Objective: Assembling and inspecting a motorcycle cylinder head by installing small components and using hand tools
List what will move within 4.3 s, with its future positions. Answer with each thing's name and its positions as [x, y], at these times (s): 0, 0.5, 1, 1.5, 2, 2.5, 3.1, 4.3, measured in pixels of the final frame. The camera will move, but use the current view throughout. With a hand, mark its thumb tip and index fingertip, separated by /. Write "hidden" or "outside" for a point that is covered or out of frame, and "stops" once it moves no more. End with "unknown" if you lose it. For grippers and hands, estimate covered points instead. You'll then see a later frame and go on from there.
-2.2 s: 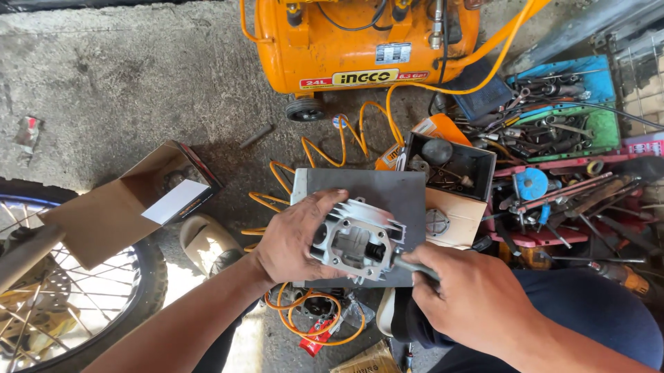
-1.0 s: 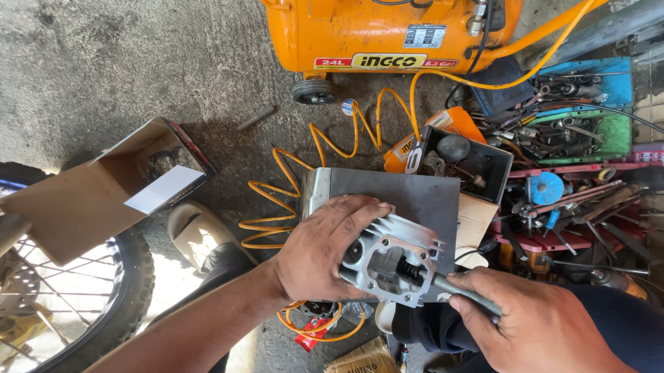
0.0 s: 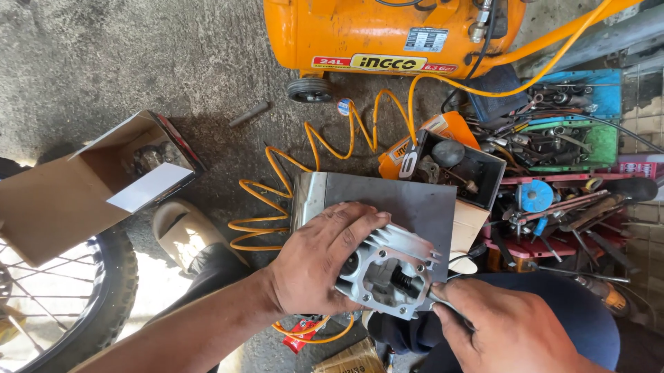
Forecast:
silver motorcycle cylinder head: [388, 271] [391, 273] [391, 268] [399, 278] [403, 284] [397, 286] [391, 276] outside
gray cylindrical metal valve tool: [452, 308] [456, 300] [481, 316] [447, 302] [442, 303] [432, 298] [519, 270] outside
left hand: [375, 300]/[383, 213] [382, 304]/[382, 216] [382, 314]/[360, 206] [416, 333]/[363, 204] [413, 336]/[372, 222] [416, 342]/[370, 226] [409, 327]/[383, 285] outside
right hand: [449, 317]/[437, 291] [458, 317]/[451, 291] [495, 334]/[481, 309] [455, 318]/[445, 294] [447, 314]/[452, 298] [434, 307]/[444, 295] [522, 273]/[498, 261] outside

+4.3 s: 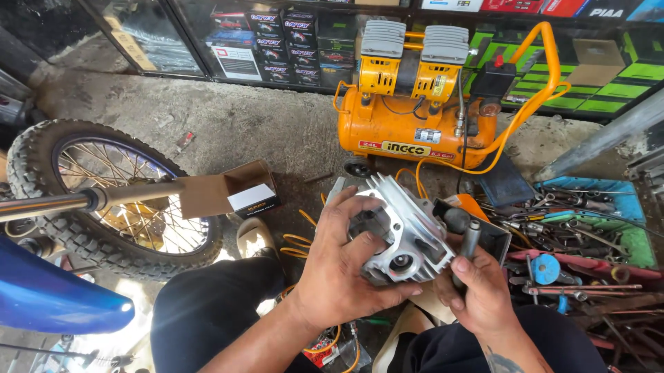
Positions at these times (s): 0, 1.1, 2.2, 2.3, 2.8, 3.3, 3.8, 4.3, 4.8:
silver motorcycle cylinder head: [398, 232] [406, 244] [374, 220] [374, 221] [371, 219] [371, 217] [366, 218] [368, 218] [372, 222]
gray cylindrical metal valve tool: [467, 252] [482, 266] [435, 256] [438, 259] [431, 238] [401, 214] [384, 221] [383, 224] [393, 230]
left hand: [416, 289]/[382, 250] [414, 305]/[385, 260] [372, 257]/[371, 221] [371, 257]/[369, 220] [370, 258]/[371, 201] [375, 253]/[357, 210] [370, 256]/[354, 214] stops
right hand: [461, 264]/[438, 239] [468, 280]/[455, 252] [438, 257]/[427, 255] [437, 259]/[431, 256] [430, 248]/[435, 230] [399, 227]/[419, 199] [379, 229]/[389, 205] [378, 234]/[387, 211] [393, 244]/[410, 224]

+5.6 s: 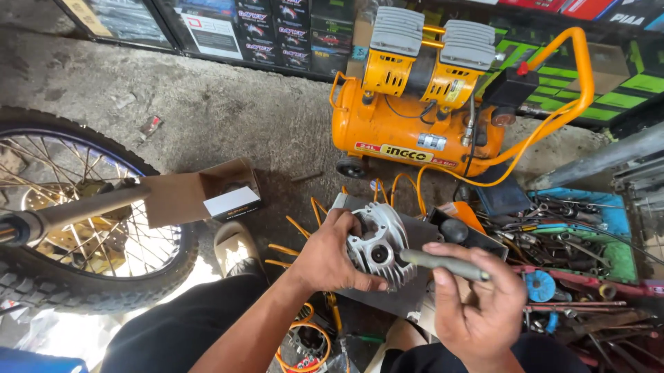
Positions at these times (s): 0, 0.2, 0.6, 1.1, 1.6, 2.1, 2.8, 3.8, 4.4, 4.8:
silver motorcycle cylinder head: [380, 243] [379, 246] [379, 249] [381, 252] [388, 248] [389, 261] [376, 237] [377, 263] [383, 240] [366, 259]
gray cylindrical metal valve tool: [444, 265] [439, 253] [423, 249] [427, 262] [445, 318] [448, 312] [459, 314] [424, 329] [429, 297] [414, 311]
left hand: [379, 289]/[357, 236] [379, 291]/[356, 236] [378, 295]/[360, 239] [370, 298]/[383, 227] [387, 304]/[356, 201] [352, 222]/[375, 225] [336, 213]/[373, 218] [339, 246]/[364, 219] [377, 208]/[362, 209] [356, 229]/[343, 234]
right hand: [437, 275]/[474, 254] [424, 263]/[424, 237] [398, 247]/[416, 252] [403, 260]/[398, 257] [416, 274]/[413, 258] [456, 238]/[419, 250] [453, 245]/[429, 277] [434, 279]/[402, 272] [434, 244]/[424, 243] [399, 251]/[388, 246]

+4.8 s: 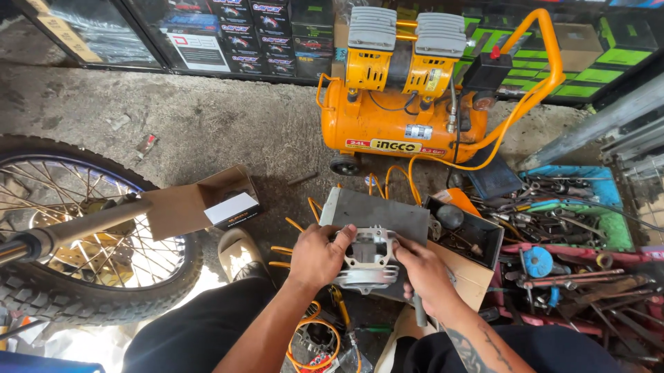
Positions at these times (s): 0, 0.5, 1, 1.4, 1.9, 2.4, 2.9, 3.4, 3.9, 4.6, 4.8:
silver motorcycle cylinder head: [366, 258] [369, 251] [363, 249] [373, 242] [374, 242] [386, 241] [378, 244] [375, 246] [381, 242] [367, 240] [367, 240]
gray cylindrical metal valve tool: [418, 304] [435, 311] [504, 305] [576, 299] outside hidden hidden hidden hidden hidden hidden
dark coiled valve spring: hidden hidden hidden hidden hidden hidden hidden hidden hidden [452, 239] [303, 287]
left hand: [352, 229]/[342, 236] [382, 266]/[341, 216] [360, 280]/[332, 229] [354, 242]/[364, 217] [369, 273]/[375, 242] [385, 277]/[387, 224] [398, 280]/[382, 224] [393, 283]/[379, 230] [401, 277]/[384, 226] [357, 240]/[378, 213] [280, 261]/[313, 254]
right hand: [398, 246]/[386, 243] [398, 253]/[397, 228] [394, 270]/[406, 270] [378, 280]/[401, 287] outside [476, 288]/[475, 294] [447, 251]/[460, 258] [480, 243]/[478, 242] [451, 244]/[451, 241] [460, 255]/[435, 234] [325, 298]/[299, 271]

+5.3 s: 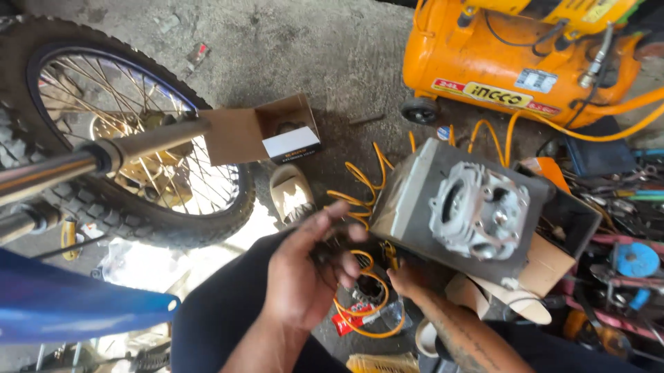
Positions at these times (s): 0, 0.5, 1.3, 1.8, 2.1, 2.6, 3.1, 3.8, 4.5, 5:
dark coiled valve spring: [327, 254] [355, 254] [378, 240] [387, 240] [383, 241] [396, 251] [401, 253] [435, 240] [420, 269] [493, 297]
yellow air blow gun on orange hose: [391, 256] [395, 278] [409, 271] [416, 272] [412, 285] [424, 299] [444, 301] [485, 289] [404, 278] [404, 278]
left hand: [317, 220]/[344, 208] [354, 223]/[375, 208] [353, 210]/[378, 209] [374, 218]/[387, 200] [361, 209]/[378, 213] [361, 206]/[381, 237] [367, 208]/[389, 241] [411, 191]/[425, 222] [419, 225]/[441, 250] [430, 232]/[457, 230]
right hand: [389, 271]/[399, 263] [393, 293]/[387, 279] [423, 313]/[428, 290] [430, 309]/[430, 290] [425, 323]/[436, 300] [434, 339]/[426, 313] [448, 333]/[451, 311] [481, 311]/[486, 300] [460, 306]/[456, 287] [485, 321]/[481, 284]

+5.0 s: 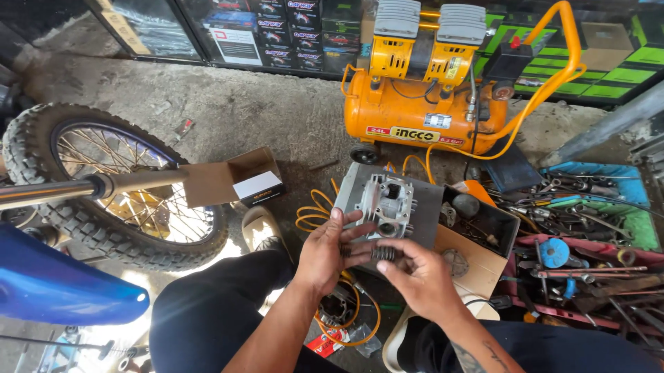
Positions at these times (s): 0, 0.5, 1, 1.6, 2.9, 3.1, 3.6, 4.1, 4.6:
silver motorcycle cylinder head: [386, 206] [386, 206] [388, 206] [388, 199] [387, 201] [390, 202] [384, 199] [391, 183] [391, 183]
dark coiled valve spring: [385, 253] [381, 241] [430, 227] [415, 229] [416, 234] [413, 232] hidden hidden hidden
left hand: [333, 211]/[360, 215] [369, 209]/[394, 218] [368, 233]/[397, 187] [391, 234]/[389, 197] [388, 236]/[387, 200] [388, 235]/[388, 199] [385, 231]/[384, 204] [332, 185]/[321, 172] [334, 210]/[329, 195]
right hand: [381, 270]/[377, 246] [383, 252]/[371, 241] [446, 233]/[431, 217] [415, 239]/[418, 225] [405, 231]/[417, 227] [398, 229]/[417, 230] [403, 207]/[408, 193] [365, 321]/[360, 304] [365, 293]/[358, 279]

